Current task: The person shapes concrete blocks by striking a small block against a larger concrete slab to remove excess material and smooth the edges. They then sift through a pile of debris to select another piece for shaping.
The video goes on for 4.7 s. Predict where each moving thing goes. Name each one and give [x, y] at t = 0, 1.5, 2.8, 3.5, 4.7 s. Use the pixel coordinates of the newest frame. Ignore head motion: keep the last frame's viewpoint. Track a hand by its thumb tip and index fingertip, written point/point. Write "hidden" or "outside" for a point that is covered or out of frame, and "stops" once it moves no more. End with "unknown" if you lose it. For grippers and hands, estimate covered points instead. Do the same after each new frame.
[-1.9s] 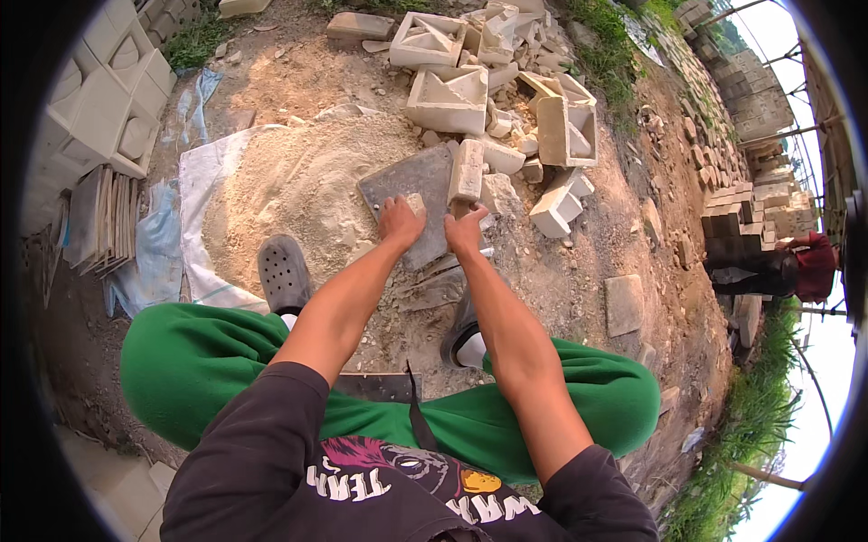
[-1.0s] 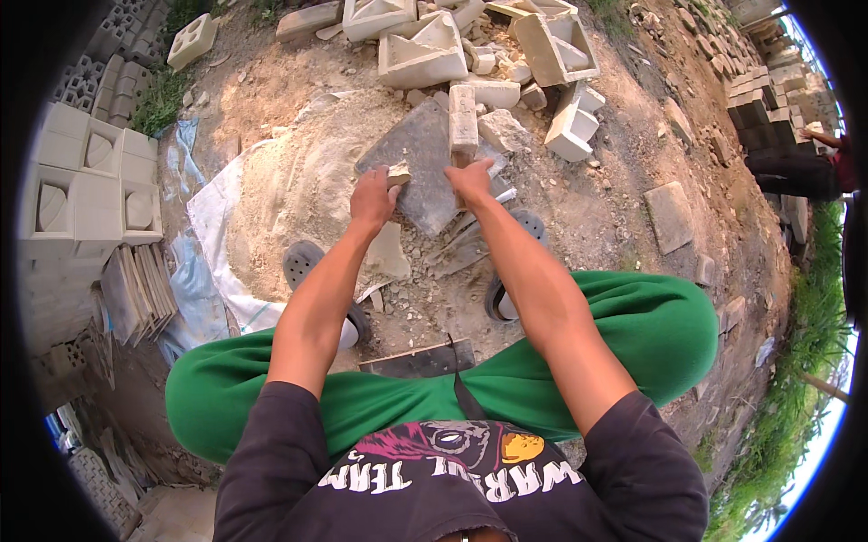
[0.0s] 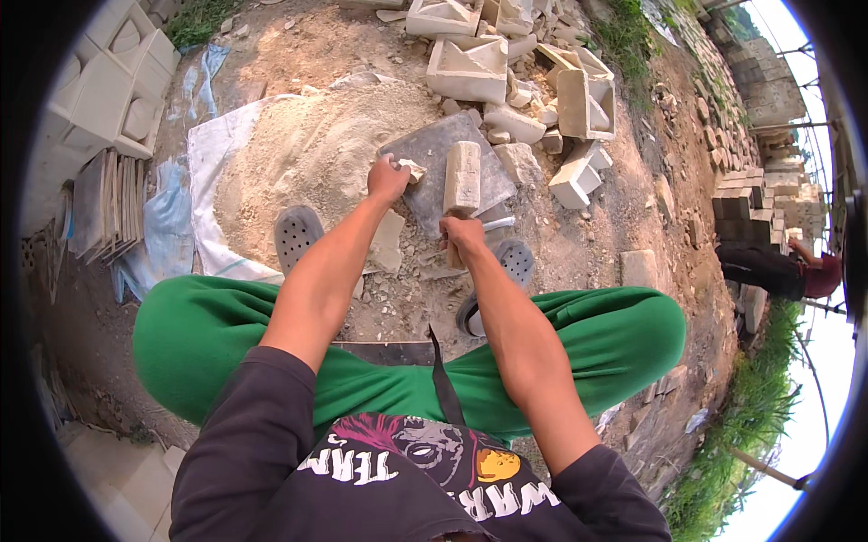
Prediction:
dusty wooden block mallet: [462, 179] [454, 149] [438, 163] [445, 138] [444, 156]
right hand: [444, 224]/[449, 232] [438, 198]/[446, 202] [429, 211]/[437, 215] [433, 192]/[439, 193] [431, 203]/[440, 204]

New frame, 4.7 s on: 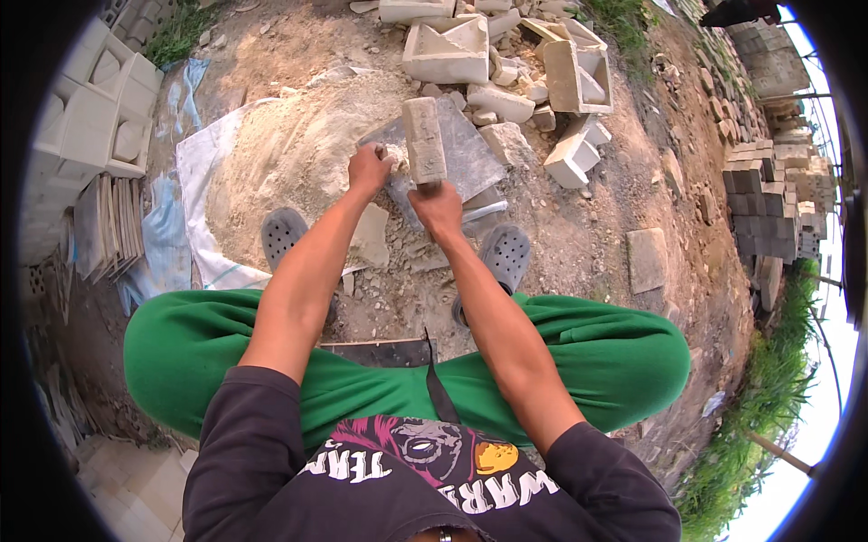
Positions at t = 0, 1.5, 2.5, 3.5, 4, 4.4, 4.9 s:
right hand: [413, 192]/[424, 192] [420, 196]/[430, 197] [424, 194]/[435, 198] [425, 191]/[436, 193] [426, 194]/[437, 199] [425, 193]/[435, 197] [431, 199]/[441, 207]

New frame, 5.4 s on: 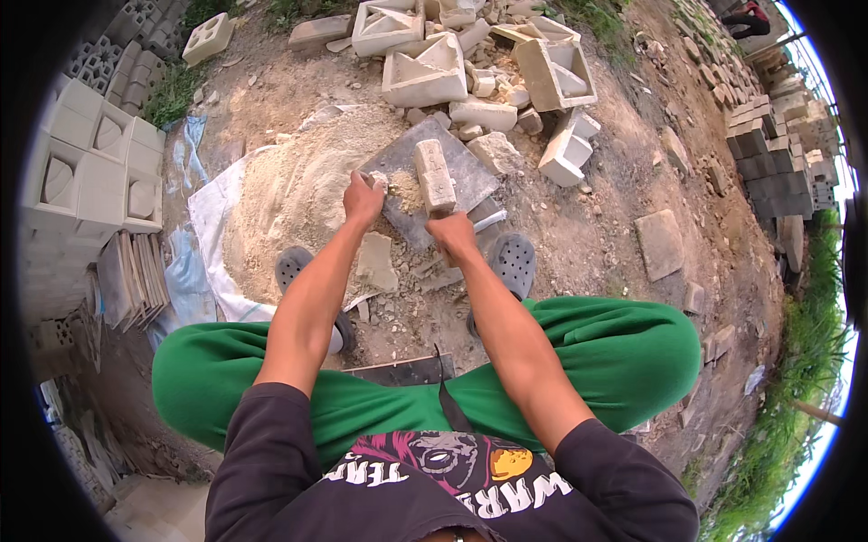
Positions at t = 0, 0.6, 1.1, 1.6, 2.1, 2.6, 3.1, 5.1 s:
dusty wooden block mallet: [434, 178] [406, 148] [413, 152] [421, 163] [453, 164] [444, 176] [428, 165] [426, 183]
small pale concrete chunk: [378, 180] [385, 193] [393, 191] [392, 195] [391, 199] [400, 200] [403, 196] hidden
left hand: [379, 183]/[363, 178] [389, 196]/[372, 193] [393, 196]/[373, 190] [394, 197]/[373, 186] [391, 207]/[373, 200] [400, 204]/[384, 199] [402, 201]/[383, 194] [405, 198]/[390, 189]
right hand: [436, 224]/[444, 231] [410, 201]/[419, 205] [418, 208]/[427, 209] [426, 218]/[436, 221] [453, 212]/[462, 215] [446, 224]/[458, 232] [428, 216]/[439, 219] [433, 228]/[443, 232]

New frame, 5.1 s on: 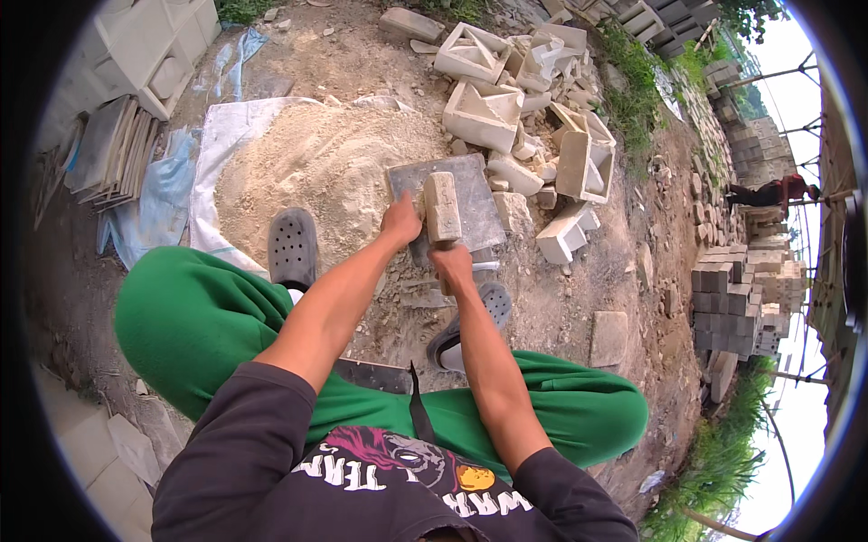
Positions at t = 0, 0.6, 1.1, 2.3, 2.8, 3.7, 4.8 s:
dusty wooden block mallet: [442, 209] [457, 209] [449, 179] [434, 202] [448, 200] [443, 201] [439, 185]
left hand: [415, 213]/[405, 198] [404, 199]/[401, 186] [402, 210]/[388, 194] stops
right hand: [432, 251]/[437, 258] [439, 250]/[447, 259] [428, 225]/[434, 233] [425, 250]/[435, 255] [438, 248]/[449, 254] [431, 247]/[438, 253] [428, 234]/[435, 241]

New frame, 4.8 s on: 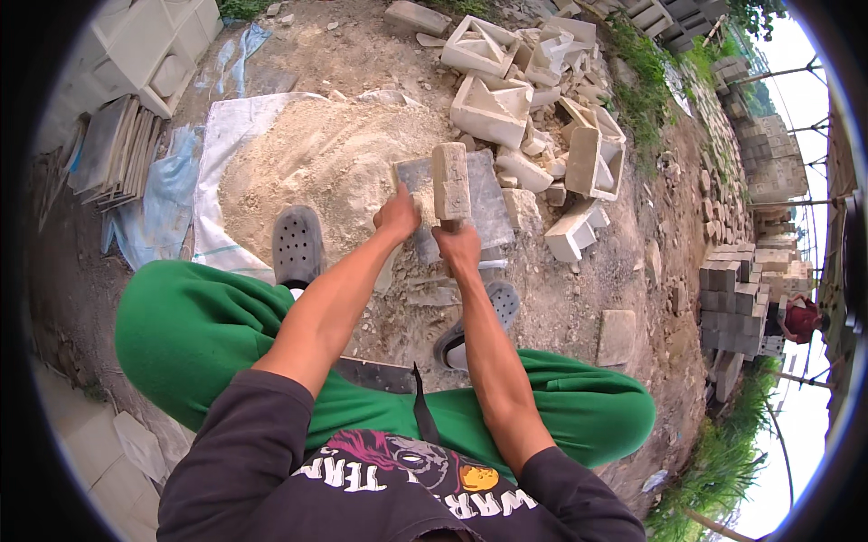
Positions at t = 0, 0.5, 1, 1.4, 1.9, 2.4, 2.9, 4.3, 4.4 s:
dusty wooden block mallet: [450, 183] [463, 189] [486, 209] [451, 200] [445, 197] [443, 194] [446, 194] [442, 200] [454, 200]
small pale concrete chunk: [416, 202] [418, 199] [419, 202] [420, 199] [422, 200] [418, 200] hidden [410, 197] [393, 195]
left hand: [415, 209]/[401, 190] [419, 209]/[403, 190] [419, 207]/[401, 187] [421, 207]/[404, 193] [422, 206]/[405, 187] [419, 206]/[404, 189] [416, 207]/[402, 191] [406, 205]/[389, 189] [394, 202]/[374, 189]
right hand: [439, 233]/[446, 240] [441, 236]/[448, 245] [463, 249]/[471, 253] [438, 248]/[447, 253] [437, 240]/[447, 245] [438, 241]/[448, 248] [440, 241]/[448, 246] [437, 249]/[447, 250] [439, 250]/[450, 252]

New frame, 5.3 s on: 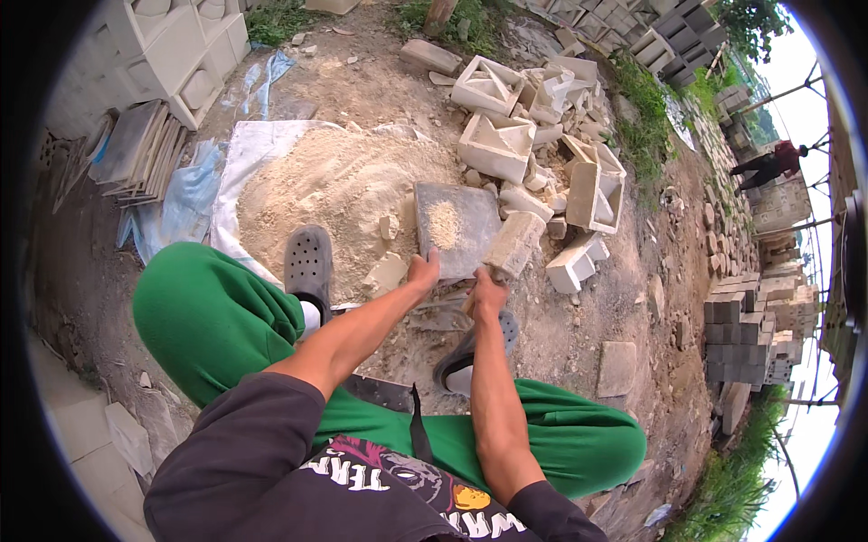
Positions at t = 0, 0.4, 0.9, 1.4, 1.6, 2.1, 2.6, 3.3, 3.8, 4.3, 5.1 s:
dusty wooden block mallet: [514, 245] [571, 233] [570, 218] [556, 210] [538, 204] [491, 205] [508, 234] [475, 251] [473, 250] stops
small pale concrete chunk: [389, 226] [389, 226] [389, 226] [389, 226] [389, 226] [389, 226] [389, 226] [389, 226] [405, 226] [441, 232] [444, 233]
flat gray square slab: [457, 230] [460, 222] [436, 195] [428, 187] [427, 180] [428, 185] [462, 239] [455, 237] stops
left hand: [439, 249]/[424, 259] [443, 232]/[432, 240] [411, 192]/[417, 195] [407, 197]/[413, 199] [404, 196]/[410, 196] [418, 203]/[421, 205] [446, 262]/[441, 254] [394, 238]/[381, 212] [405, 239]/[401, 213] [438, 246]/[442, 219] [440, 243]/[442, 225]
right hand: [482, 270]/[482, 274] [527, 252]/[523, 256] [526, 242]/[524, 246] [512, 236]/[509, 241] [500, 238]/[499, 242] [466, 249]/[469, 250] [481, 270]/[484, 274] [452, 287]/[457, 294] [451, 287]/[452, 294] stops

